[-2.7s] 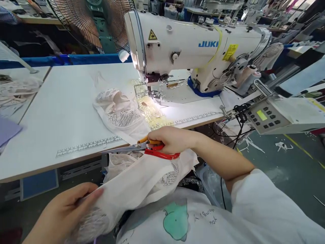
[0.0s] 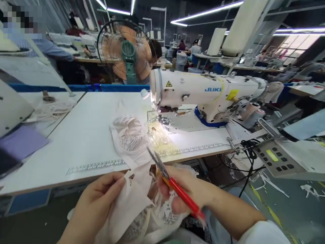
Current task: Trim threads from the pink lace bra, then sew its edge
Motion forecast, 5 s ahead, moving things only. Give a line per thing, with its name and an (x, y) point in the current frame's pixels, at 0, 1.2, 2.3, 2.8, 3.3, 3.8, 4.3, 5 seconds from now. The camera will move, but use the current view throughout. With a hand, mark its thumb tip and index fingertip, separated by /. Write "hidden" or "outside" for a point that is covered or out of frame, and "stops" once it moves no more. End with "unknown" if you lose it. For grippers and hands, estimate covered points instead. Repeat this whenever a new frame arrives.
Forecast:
red and yellow handled scissors: (168, 178) (162, 188) (203, 168) (163, 206) (176, 205) (198, 190) (192, 184) (187, 188)
pink lace bra: (138, 210) (137, 227) (150, 220) (146, 237) (137, 233) (162, 233) (163, 231) (155, 219)
left hand: (128, 181)/(126, 185) (133, 194)/(134, 203) (133, 210)/(133, 215) (139, 217)/(145, 221) unknown
right hand: (164, 207)/(163, 193) (152, 219)/(168, 201) (191, 171)/(195, 170) (165, 216)/(168, 205) (167, 225)/(172, 211) (179, 207)/(190, 196) (170, 192)/(182, 184) unknown

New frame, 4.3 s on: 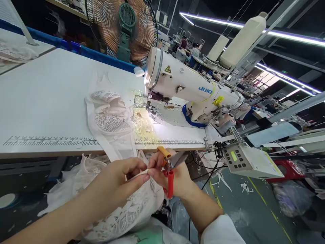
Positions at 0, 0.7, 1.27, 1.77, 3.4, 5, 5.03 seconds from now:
red and yellow handled scissors: (169, 169) (163, 174) (158, 177) (165, 165) (158, 159) stops
pink lace bra: (129, 213) (124, 200) (122, 201) (123, 199) (159, 201) stops
pink lace bra: (109, 119) (109, 119) (109, 119) (109, 119) (103, 123) (95, 174) (101, 173)
left hand: (149, 172)/(143, 176) (147, 168)/(125, 176) (146, 168)/(131, 175) (141, 167)/(120, 177) (100, 136)/(101, 133) (78, 153)/(98, 137) unknown

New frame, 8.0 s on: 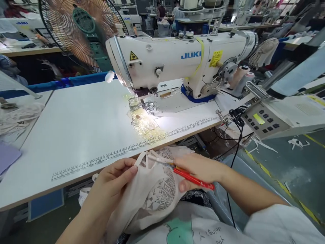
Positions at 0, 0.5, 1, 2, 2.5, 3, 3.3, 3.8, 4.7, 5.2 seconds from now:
red and yellow handled scissors: (176, 168) (166, 178) (173, 160) (200, 143) (151, 189) (161, 182) (175, 191) (171, 154) (167, 173) (169, 173)
pink lace bra: (150, 190) (142, 202) (148, 196) (140, 201) (137, 218) (126, 215) (125, 229) (142, 221) (137, 213) (133, 214)
left hand: (140, 167)/(136, 168) (144, 169)/(139, 174) (143, 170)/(141, 172) (125, 192)/(125, 192) (130, 202)/(137, 201) (93, 201)/(93, 198) (110, 191)/(112, 177) (144, 178)/(136, 150) (144, 172)/(136, 184) (145, 175)/(140, 181)
right hand: (175, 188)/(184, 175) (161, 202)/(174, 184) (160, 182)/(170, 168) (183, 150)/(188, 147) (149, 199)/(151, 185) (154, 197)/(154, 185) (165, 222)/(168, 203) (145, 183)/(156, 167) (162, 205)/(176, 179) (160, 203)/(179, 177)

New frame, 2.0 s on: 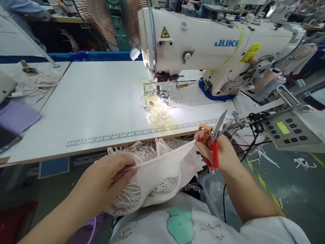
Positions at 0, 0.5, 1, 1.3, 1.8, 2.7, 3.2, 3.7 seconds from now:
red and yellow handled scissors: (214, 139) (161, 172) (171, 167) (183, 179) (188, 143) (177, 160) (179, 160) (180, 157)
pink lace bra: (150, 180) (147, 194) (136, 189) (135, 200) (156, 197) (148, 190) (143, 189) (138, 194)
left hand: (137, 168)/(135, 169) (143, 178)/(147, 179) (107, 170)/(105, 168) (125, 164)/(127, 152) (158, 159)/(159, 130) (159, 154)/(147, 164) (158, 157)/(151, 162) (153, 155)/(141, 164)
right hand: (196, 142)/(203, 140) (159, 180)/(163, 167) (163, 179)/(165, 168) (172, 203)/(176, 187) (161, 163)/(172, 151) (175, 187)/(185, 168) (173, 185)/(189, 167) (167, 170)/(185, 164)

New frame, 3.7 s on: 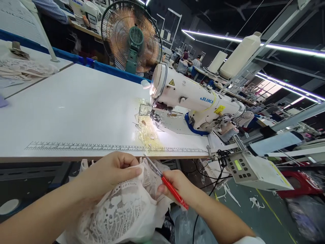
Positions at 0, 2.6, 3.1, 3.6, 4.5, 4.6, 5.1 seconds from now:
red and yellow handled scissors: (165, 180) (181, 127) stops
pink lace bra: (122, 213) hidden (101, 126) (109, 112) stops

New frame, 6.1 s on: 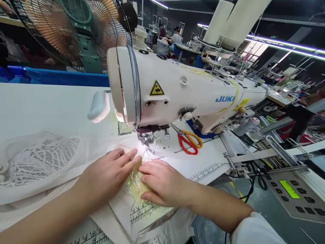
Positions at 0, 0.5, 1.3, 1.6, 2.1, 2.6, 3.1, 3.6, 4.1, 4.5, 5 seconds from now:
pink lace bra: (58, 166) (58, 164) (61, 154) (57, 166) (11, 230) outside (69, 192) (53, 193) (55, 191) (52, 187) (54, 185)
left hand: (126, 166)/(138, 160) (129, 162)/(138, 158) (128, 148)/(133, 142) (90, 161)/(98, 150) unknown
right hand: (138, 198)/(142, 184) (139, 199)/(143, 184) (135, 204)/(138, 185) (125, 223)/(127, 205) (135, 206)/(133, 212) (146, 182)/(143, 182) (112, 208)/(120, 183) (133, 214)/(134, 181) (136, 203)/(138, 171) (136, 207)/(138, 179) (137, 201)/(140, 177)

